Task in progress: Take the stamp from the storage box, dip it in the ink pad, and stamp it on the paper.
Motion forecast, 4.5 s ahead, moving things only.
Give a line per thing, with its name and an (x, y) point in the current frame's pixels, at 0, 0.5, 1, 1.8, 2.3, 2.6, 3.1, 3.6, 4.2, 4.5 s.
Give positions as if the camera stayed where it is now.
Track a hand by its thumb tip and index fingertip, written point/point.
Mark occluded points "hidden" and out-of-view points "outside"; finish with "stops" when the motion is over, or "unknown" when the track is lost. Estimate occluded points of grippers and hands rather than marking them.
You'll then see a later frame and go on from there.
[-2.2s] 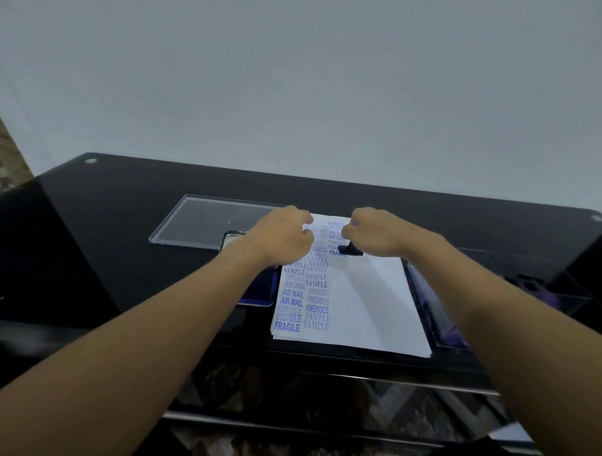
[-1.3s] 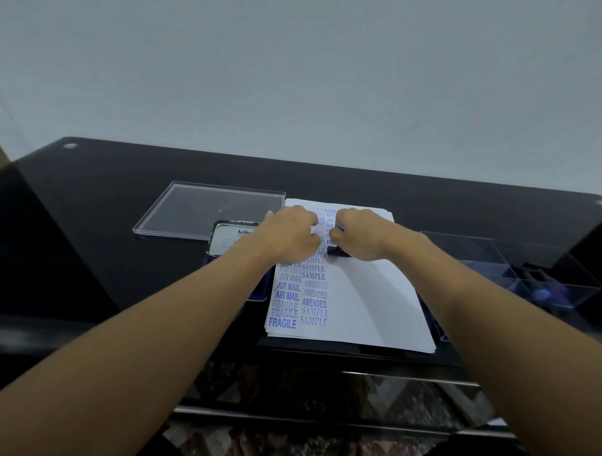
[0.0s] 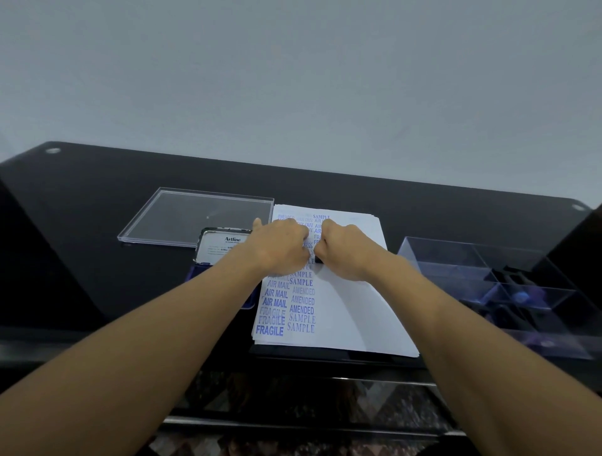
black rubber stamp with blue-topped handle: (319, 259) (319, 259) (318, 260) (318, 258) (319, 258) (341, 225) (352, 215) (306, 232) (244, 275) (239, 282)
left hand: (300, 245)/(302, 244) (302, 244)/(303, 244) (302, 245)/(301, 244) (302, 244)/(301, 246) (294, 239)/(293, 232) (277, 222)/(281, 203) (269, 215)/(274, 200) (219, 232)/(223, 213) (167, 265)/(168, 240) (169, 270)/(171, 246)
right hand: (320, 246)/(331, 250) (321, 240)/(330, 245) (317, 247)/(331, 244) (320, 241)/(328, 242) (322, 241)/(328, 244) (345, 204)/(350, 216) (356, 198)/(359, 204) (310, 218)/(310, 225) (236, 262)/(239, 263) (232, 270)/(237, 270)

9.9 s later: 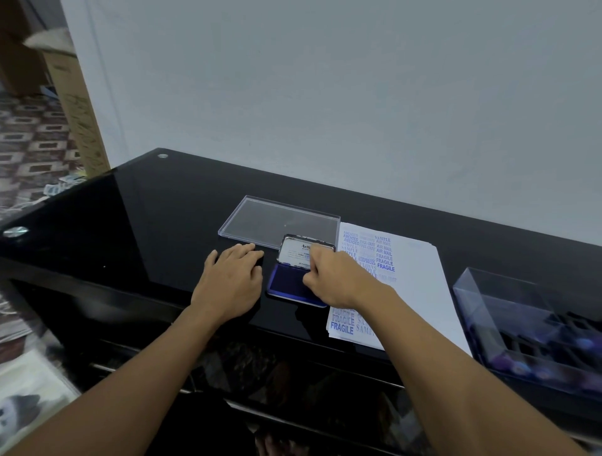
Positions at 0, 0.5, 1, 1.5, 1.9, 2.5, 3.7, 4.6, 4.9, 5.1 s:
black rubber stamp with blue-topped handle: hidden hidden (323, 276) (404, 255) (399, 268) (391, 276) (381, 280) stops
left hand: (255, 264)/(260, 249) (254, 262)/(261, 250) (281, 235)/(288, 222) (348, 220)/(352, 211) (363, 242)/(361, 241) (365, 253)/(363, 248) (363, 261)/(362, 263) stops
right hand: (312, 271)/(317, 271) (307, 270)/(314, 268) (318, 269)/(322, 267) (404, 242)/(417, 251) (400, 255)/(407, 263) (389, 261)/(400, 267) (385, 269)/(392, 270) stops

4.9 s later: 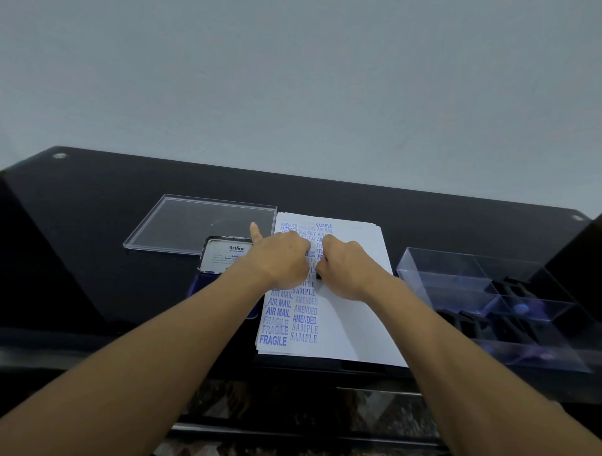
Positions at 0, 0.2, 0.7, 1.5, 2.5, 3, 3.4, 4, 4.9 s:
black rubber stamp with blue-topped handle: (319, 275) (318, 277) (318, 277) (319, 277) (318, 276) (320, 274) (338, 242) (332, 238) (220, 275)
left hand: (298, 254)/(302, 256) (299, 254)/(302, 258) (300, 254)/(303, 256) (301, 254)/(303, 255) (299, 250)/(301, 243) (290, 251)/(290, 245) (269, 241)/(274, 231) (251, 242)/(257, 224) (171, 273)/(175, 251)
right hand: (322, 257)/(326, 258) (324, 257)/(326, 259) (323, 258)/(326, 259) (322, 257)/(324, 258) (324, 259)/(326, 257) (326, 260)/(328, 259) (342, 220)/(347, 232) (340, 221)/(345, 229) (218, 267)/(225, 266)

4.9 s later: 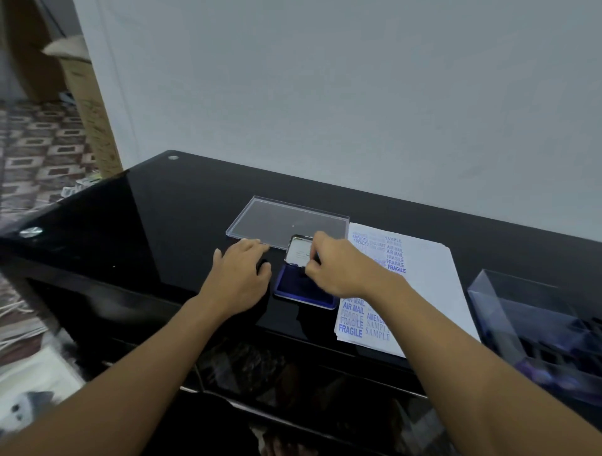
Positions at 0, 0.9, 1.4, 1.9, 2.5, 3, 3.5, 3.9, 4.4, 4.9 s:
left hand: (265, 260)/(267, 243) (266, 266)/(269, 254) (266, 264)/(269, 256) stops
right hand: (309, 260)/(314, 260) (284, 267)/(292, 265) (283, 263)/(291, 264) (285, 265)/(294, 266) (287, 266)/(294, 267) (284, 264)/(293, 265) (281, 259)/(291, 262) (286, 264)/(294, 265) (286, 262)/(293, 263) (288, 265)/(297, 266)

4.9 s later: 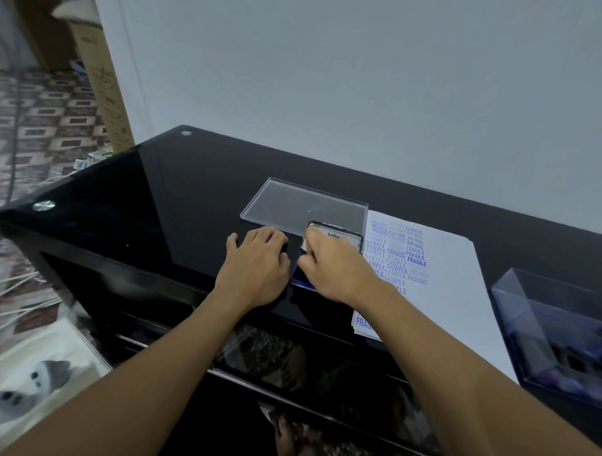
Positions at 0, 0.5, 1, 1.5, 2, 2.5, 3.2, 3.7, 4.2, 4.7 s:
black rubber stamp with blue-topped handle: hidden hidden hidden hidden (326, 249) (433, 269) (425, 280) (418, 282) (414, 283) (413, 285)
left hand: (282, 251)/(284, 246) (282, 252)/(284, 246) (282, 252)/(284, 245) (282, 252)/(285, 244) (280, 248)/(285, 240) (387, 238)/(392, 228) (387, 265)/(391, 264) (387, 269)/(395, 270) stops
right hand: (306, 253)/(316, 255) (305, 253)/(314, 255) (305, 251)/(313, 254) (305, 251)/(313, 254) (330, 239)/(338, 245) (438, 261)/(443, 271) (426, 271)/(436, 278) (414, 275)/(429, 275) (414, 269)/(426, 272) (414, 267)/(427, 272)

